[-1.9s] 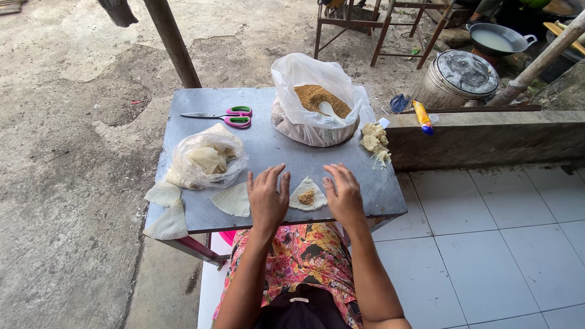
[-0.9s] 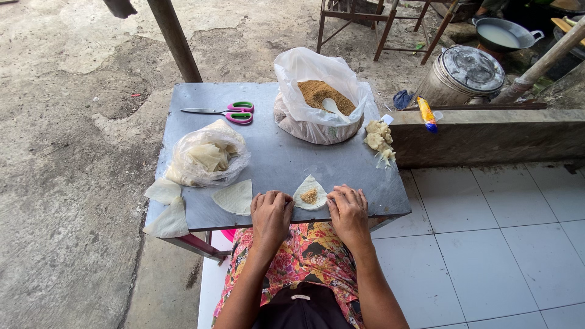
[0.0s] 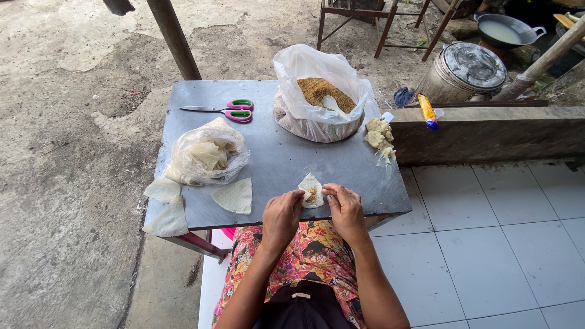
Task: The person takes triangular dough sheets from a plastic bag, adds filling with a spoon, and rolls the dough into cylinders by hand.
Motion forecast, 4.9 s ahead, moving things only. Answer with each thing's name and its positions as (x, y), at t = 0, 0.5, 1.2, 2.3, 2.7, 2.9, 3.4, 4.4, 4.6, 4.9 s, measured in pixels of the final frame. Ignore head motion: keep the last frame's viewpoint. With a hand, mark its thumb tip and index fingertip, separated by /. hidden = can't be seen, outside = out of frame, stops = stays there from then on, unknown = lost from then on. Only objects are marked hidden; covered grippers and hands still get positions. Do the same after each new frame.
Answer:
triangular dough sheet: (311, 192) (310, 191) (309, 189) (309, 186) (310, 186) (309, 184) (311, 184) (309, 180) stops
left hand: (302, 200)/(301, 192) (306, 201)/(303, 192) (307, 204)/(306, 197) (309, 205)/(308, 195) (304, 191)/(304, 186) (304, 187)/(302, 184) (310, 195)/(303, 191) (306, 193)/(302, 187) (304, 192)/(301, 188) (306, 187)/(300, 184)
right hand: (328, 195)/(326, 186) (318, 198)/(320, 187) (319, 205)/(315, 193) (318, 199)/(312, 192) (318, 190)/(316, 184) (315, 188)/(314, 182) (315, 196)/(313, 188) (313, 188)/(311, 183) (311, 195)/(309, 186) (311, 188)/(311, 184)

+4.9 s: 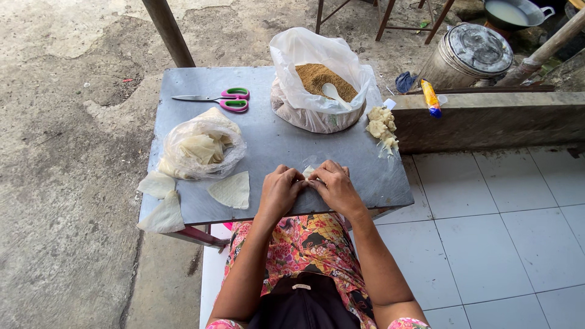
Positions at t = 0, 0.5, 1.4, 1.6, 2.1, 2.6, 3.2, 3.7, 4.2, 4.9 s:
triangular dough sheet: (308, 174) (307, 175) (308, 174) (310, 173) (306, 166) (309, 163) (297, 256) hidden hidden hidden
triangular dough sheet: (231, 191) (231, 191) (231, 191) (231, 191) (231, 191) (231, 191) (231, 191) (231, 191) (244, 189) (307, 178)
left hand: (306, 182)/(300, 178) (307, 182)/(298, 180) (305, 177)/(300, 169) (305, 178)/(303, 173) (301, 171)/(301, 158) (303, 165)/(299, 166) (241, 192)/(242, 192) (228, 194)/(215, 188) (237, 189)/(229, 189) (302, 191)/(299, 186)
right hand: (311, 183)/(312, 179) (313, 182)/(312, 178) (312, 179)/(312, 173) (318, 181)/(314, 171) (325, 173)/(311, 154) (316, 174)/(311, 159) (304, 255)/(299, 247) (291, 240)/(287, 229) (401, 179)/(392, 164) (391, 164)/(380, 155)

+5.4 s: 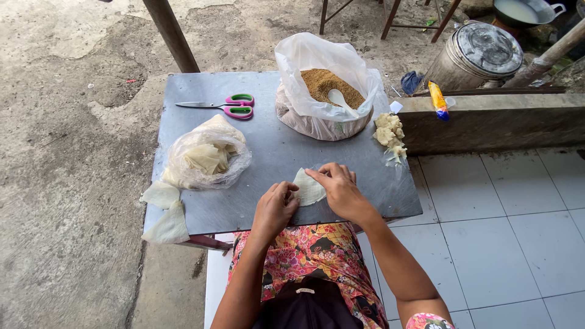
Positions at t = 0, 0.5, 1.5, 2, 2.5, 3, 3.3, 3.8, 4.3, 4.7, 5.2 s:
white plastic spoon: (340, 100) (340, 100) (340, 100) (342, 99) (342, 103) (347, 103) (324, 162) (318, 189) (315, 187) (355, 116) (333, 106)
left hand: (297, 199)/(294, 188) (294, 196)/(289, 187) (293, 194)/(288, 190) (292, 193)/(287, 191) (293, 193)/(288, 189) (291, 192)/(286, 189) (286, 191)/(284, 188) (284, 191)/(283, 186) (285, 192)/(284, 188) (287, 193)/(285, 188) (292, 196)/(289, 191)
right hand: (329, 184)/(308, 172) (324, 186)/(303, 173) (345, 150)/(338, 137) (354, 108)/(356, 105) (359, 108)/(357, 108) (367, 114)/(363, 114) (351, 164)/(346, 162) (342, 186)/(340, 183) (342, 188)/(335, 187) (371, 134)/(374, 127) (356, 124)/(352, 103)

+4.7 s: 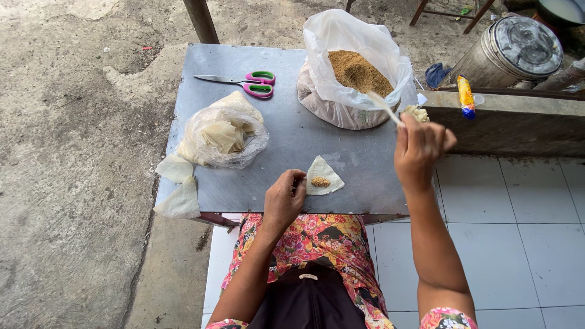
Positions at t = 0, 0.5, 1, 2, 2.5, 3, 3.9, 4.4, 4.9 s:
white plastic spoon: (384, 106) (360, 94) stops
left hand: (303, 180)/(301, 175) (309, 183)/(306, 177) (314, 187)/(311, 181) (319, 191)/(316, 183) (319, 195)/(317, 184) (318, 198)/(317, 183) (312, 177)/(311, 171) (317, 185)/(315, 177) (315, 180)/(310, 171)
right hand: (397, 127)/(401, 120) (381, 114)/(380, 92) (351, 189)/(345, 184) (328, 190)/(324, 184) (328, 190)/(321, 183) (326, 187)/(321, 181) (325, 178)/(324, 167) (323, 183)/(321, 177) (322, 183)/(323, 177)

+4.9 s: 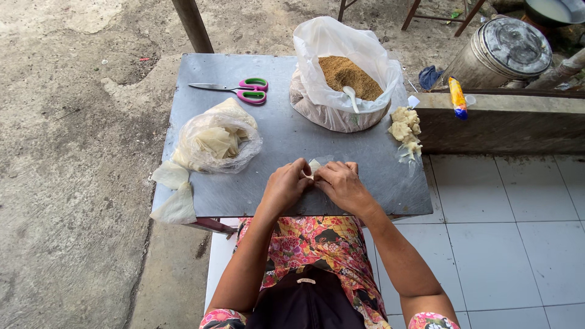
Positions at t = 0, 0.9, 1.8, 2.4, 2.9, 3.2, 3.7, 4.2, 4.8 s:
triangular dough sheet: (313, 170) (314, 168) (313, 167) (307, 163) (309, 155) (306, 150) (311, 195) hidden hidden
left hand: (310, 180)/(305, 172) (310, 174)/(304, 173) (309, 172)/(304, 170) (298, 163)/(299, 157) (295, 163)/(297, 155) (294, 162)/(296, 154) (290, 162)/(291, 153) (284, 175)/(284, 167) (172, 211)/(152, 206)
right hand: (317, 183)/(317, 178) (318, 178)/(317, 172) (321, 177)/(317, 171) (324, 169)/(315, 152) (332, 160)/(313, 147) (320, 154)/(309, 144) (324, 205)/(316, 190) (304, 211)/(305, 203) (311, 247)/(305, 235)

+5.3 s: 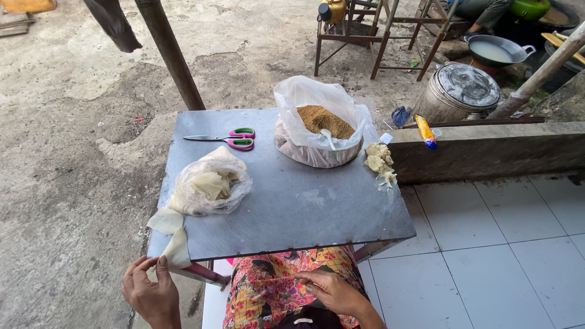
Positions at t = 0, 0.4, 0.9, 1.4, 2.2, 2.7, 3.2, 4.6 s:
triangular dough sheet: (176, 250) (202, 268) (316, 208) (304, 224) (302, 236) (301, 229) (300, 230) (291, 203)
left hand: (164, 258)/(157, 265) (197, 258)/(188, 252) (298, 203)/(299, 196) (294, 225)/(291, 219) (291, 233)/(286, 231) (290, 227)/(285, 225) (290, 229)/(286, 227) (283, 204)/(280, 202)
right hand: (306, 288)/(296, 274) (308, 294)/(297, 280) (309, 298)/(298, 280) (312, 299)/(300, 282) (335, 259)/(329, 246) (339, 254)/(334, 241) (341, 257)/(336, 242) (352, 225)/(346, 213)

